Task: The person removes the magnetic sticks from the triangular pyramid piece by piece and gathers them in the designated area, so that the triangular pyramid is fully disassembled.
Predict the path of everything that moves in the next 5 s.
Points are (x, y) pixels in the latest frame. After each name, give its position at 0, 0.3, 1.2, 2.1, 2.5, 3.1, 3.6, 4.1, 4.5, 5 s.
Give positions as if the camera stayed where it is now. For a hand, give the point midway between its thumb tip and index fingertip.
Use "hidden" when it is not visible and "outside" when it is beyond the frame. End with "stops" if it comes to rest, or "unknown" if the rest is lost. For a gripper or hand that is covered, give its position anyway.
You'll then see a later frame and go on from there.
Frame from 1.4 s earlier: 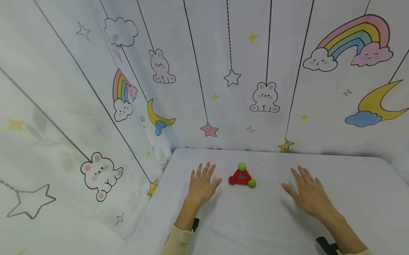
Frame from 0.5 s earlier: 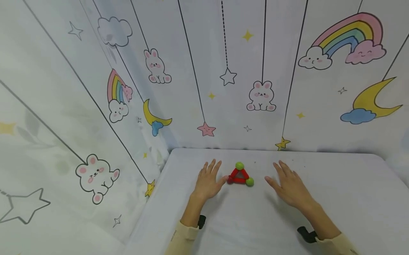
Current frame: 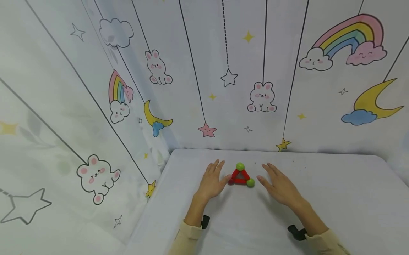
left hand: (228, 169) (231, 167) (241, 165) (244, 167) (244, 167) (244, 167) (243, 166) (239, 164) (241, 165) (237, 164)
right hand: (263, 172) (259, 171) (248, 172) (245, 173) (246, 173) (245, 173) (246, 172) (247, 174) stops

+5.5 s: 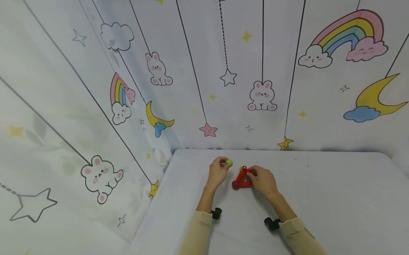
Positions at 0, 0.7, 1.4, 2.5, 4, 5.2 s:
left hand: (231, 162) (225, 159) (224, 158) (225, 159) (224, 160) (239, 175)

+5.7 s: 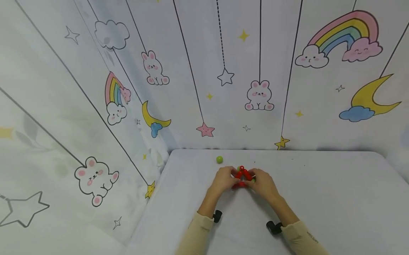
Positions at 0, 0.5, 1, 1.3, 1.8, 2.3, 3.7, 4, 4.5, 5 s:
red magnetic stick: (238, 176) (237, 176) (231, 175) (228, 175) (227, 179) (229, 185) (214, 180) (214, 176) (213, 169) (212, 168)
left hand: (240, 178) (239, 179) (234, 180) (232, 179) (230, 182) (232, 186) (216, 181) (216, 177) (214, 171) (212, 169)
right hand: (249, 179) (249, 179) (250, 179) (250, 174) (240, 183) (239, 188) (243, 188) stops

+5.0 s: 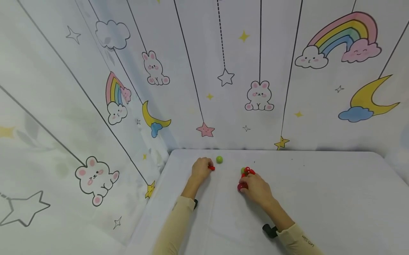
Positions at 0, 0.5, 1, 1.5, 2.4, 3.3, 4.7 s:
red magnetic stick: hidden hidden hidden hidden (240, 170) (233, 172) (237, 184)
left hand: (212, 169) (212, 168) (216, 166) (229, 168) (245, 171) (234, 170) (234, 186)
right hand: (243, 188) (243, 189) (243, 189) (245, 190) (252, 190) (253, 189) (250, 185)

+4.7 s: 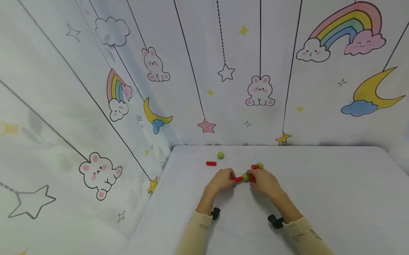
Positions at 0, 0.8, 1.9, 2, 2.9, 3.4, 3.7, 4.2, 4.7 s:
red magnetic stick: (238, 179) (240, 184) (237, 182) (236, 183) (225, 178) (218, 174) (214, 171) (211, 167) (212, 167)
left hand: (236, 182) (241, 185) (238, 184) (237, 184) (227, 180) (220, 175) (215, 172) (213, 168) (213, 167)

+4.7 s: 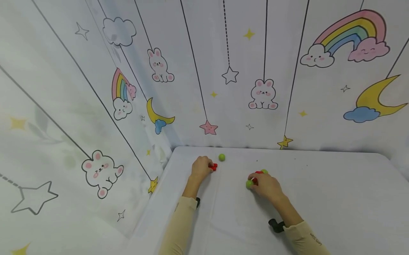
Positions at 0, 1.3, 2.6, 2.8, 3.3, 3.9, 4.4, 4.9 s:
red magnetic stick: (259, 172) (255, 175) (246, 175) (245, 175) (240, 175) (237, 180) (238, 185) (240, 186)
left hand: (214, 169) (219, 167) (252, 180) (251, 178) (243, 177) (236, 182) (236, 186) (239, 187)
right hand: (252, 185) (250, 190) (255, 192) (257, 194) (261, 196) (261, 192) (248, 186) (249, 188)

